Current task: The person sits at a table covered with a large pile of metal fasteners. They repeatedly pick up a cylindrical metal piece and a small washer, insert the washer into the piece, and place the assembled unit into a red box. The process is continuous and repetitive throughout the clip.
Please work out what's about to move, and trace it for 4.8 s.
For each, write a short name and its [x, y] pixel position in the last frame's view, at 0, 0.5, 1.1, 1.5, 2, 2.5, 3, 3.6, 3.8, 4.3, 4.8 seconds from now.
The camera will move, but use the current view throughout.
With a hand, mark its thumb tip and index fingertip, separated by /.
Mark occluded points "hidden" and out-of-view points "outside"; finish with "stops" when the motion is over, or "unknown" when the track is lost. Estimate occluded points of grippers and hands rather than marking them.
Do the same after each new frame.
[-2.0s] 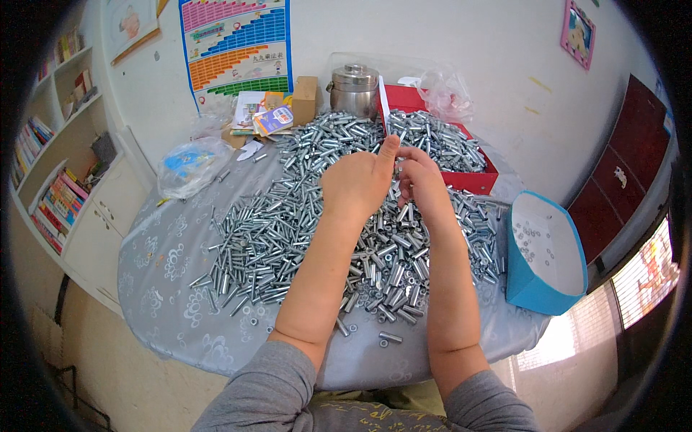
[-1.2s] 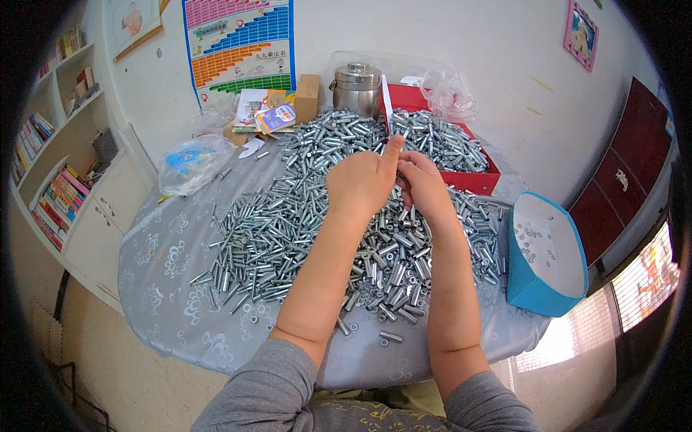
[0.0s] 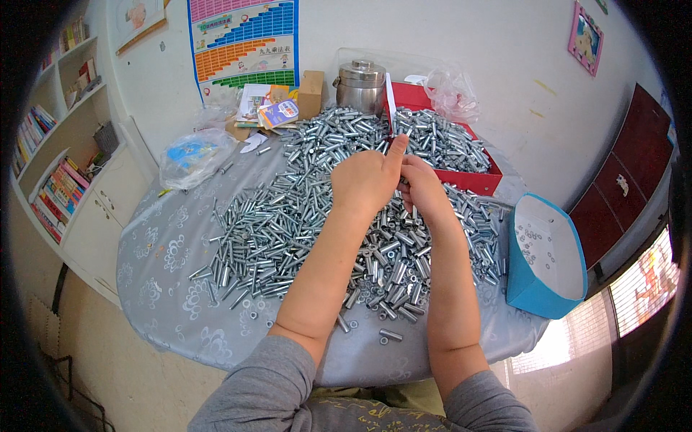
left hand: [403, 136]/[384, 182] [402, 138]/[383, 181] [397, 138]/[381, 178] [395, 139]/[375, 177] [391, 138]/[375, 176] [388, 139]/[372, 167] [393, 137]/[378, 172] [404, 143]/[373, 177] [402, 143]/[370, 178] [370, 130]/[339, 149] [386, 129]/[367, 150]
right hand: [398, 157]/[388, 166] [401, 155]/[388, 166] [399, 156]/[387, 161] [416, 154]/[437, 148] [390, 172]/[391, 178] [402, 165]/[403, 175] [402, 160]/[401, 168] [399, 157]/[399, 173] [398, 158]/[397, 172] [443, 154]/[470, 140] [461, 171]/[462, 153]

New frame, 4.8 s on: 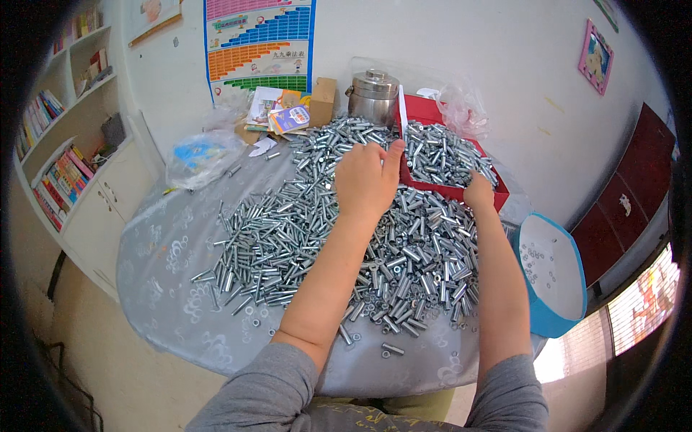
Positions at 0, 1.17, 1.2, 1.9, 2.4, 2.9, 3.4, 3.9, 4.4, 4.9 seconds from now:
left hand: [400, 145]/[379, 164] [422, 146]/[415, 138] [421, 146]/[413, 137] [438, 159]/[407, 138] [429, 153]/[403, 139] [436, 157]/[414, 142] [430, 155]/[408, 139] [423, 148]/[401, 139] stops
right hand: [468, 188]/[471, 169] [434, 150]/[418, 150] [432, 148]/[415, 151] [436, 155]/[428, 152] [431, 160]/[424, 159] [432, 167]/[425, 162] [433, 162]/[419, 161] [422, 172]/[416, 157] [427, 165]/[419, 155] [422, 169]/[413, 184]

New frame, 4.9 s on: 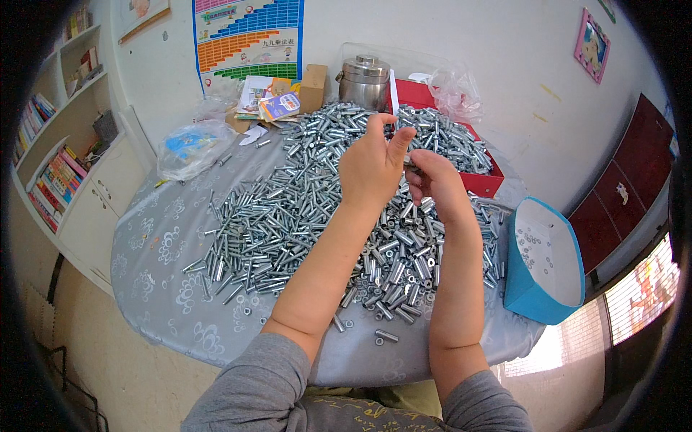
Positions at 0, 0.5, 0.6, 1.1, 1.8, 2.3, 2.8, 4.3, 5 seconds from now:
left hand: [415, 129]/[388, 123] [415, 127]/[388, 125] [416, 128]/[389, 125] [416, 133]/[389, 130] [395, 122]/[370, 124] [408, 129]/[393, 149] [401, 124]/[386, 140] [365, 109]/[354, 116] [387, 117]/[381, 116]
right hand: [414, 150]/[405, 165] [427, 144]/[424, 148] [419, 141]/[408, 152] [401, 159]/[396, 176] [427, 159]/[427, 171] [400, 168]/[394, 180] [396, 163]/[391, 181] [446, 165]/[467, 148] [431, 157]/[428, 154]

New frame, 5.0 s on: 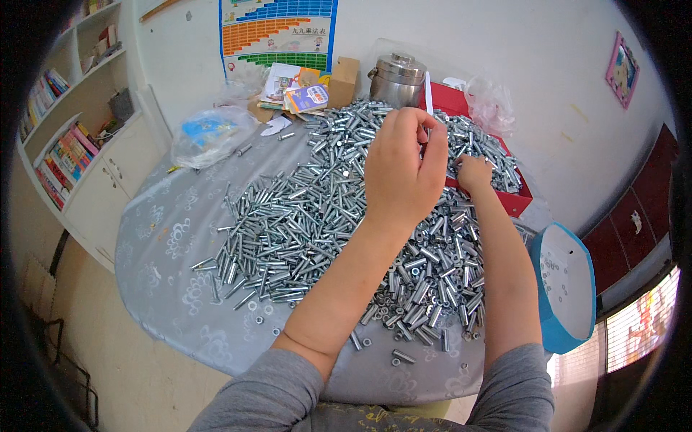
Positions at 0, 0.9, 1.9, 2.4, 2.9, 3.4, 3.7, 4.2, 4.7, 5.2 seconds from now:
silver sleeve anchor bolt: hidden [457, 163] [454, 181] [458, 186] [452, 182] [452, 184] [459, 190] [446, 179] stops
left hand: [438, 130]/[430, 127] [459, 134]/[448, 125] [454, 140]/[448, 120] [459, 144]/[451, 116] [448, 134]/[443, 115] [445, 131]/[444, 120] [455, 137]/[453, 124] [439, 127]/[437, 117] stops
right hand: [461, 168]/[458, 164] [471, 154]/[454, 150] [460, 163]/[440, 158] [460, 167]/[436, 168] [466, 174]/[445, 157] [462, 171]/[435, 163] [467, 162]/[438, 159] [458, 165]/[432, 156] [460, 161]/[432, 161] [455, 168]/[429, 163]

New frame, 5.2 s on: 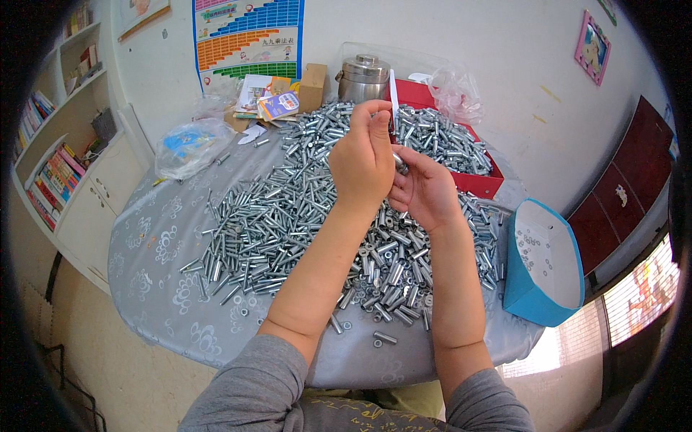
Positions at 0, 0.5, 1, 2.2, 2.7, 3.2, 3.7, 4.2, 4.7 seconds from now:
right hand: [409, 151]/[384, 149] [405, 147]/[384, 148] [409, 147]/[385, 151] [407, 152]/[395, 141] [409, 139]/[386, 152] [406, 147]/[394, 172] [403, 142]/[395, 169] [401, 149]/[401, 177] [399, 148]/[386, 152]

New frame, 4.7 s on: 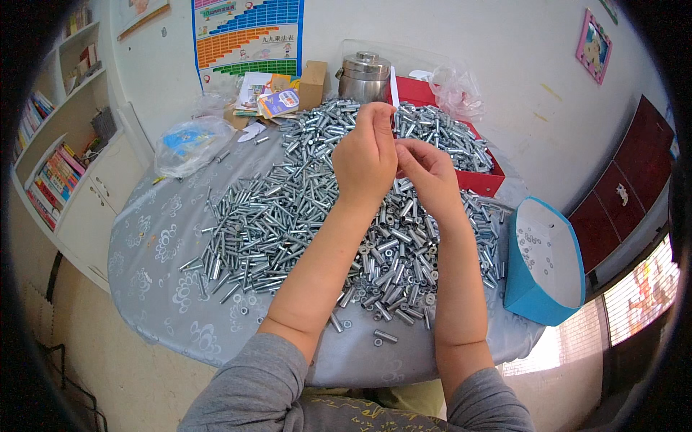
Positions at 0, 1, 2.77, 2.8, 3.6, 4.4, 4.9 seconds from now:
left hand: [386, 111]/[388, 112] [354, 97]/[338, 100] [428, 131]/[419, 125] [429, 131]/[422, 126] [426, 129]/[420, 118] [431, 131]/[420, 125] [420, 123]/[415, 123]
right hand: [400, 145]/[386, 149] [451, 163]/[468, 154] [433, 134]/[418, 144] [437, 134]/[420, 145] [433, 147]/[422, 141] stops

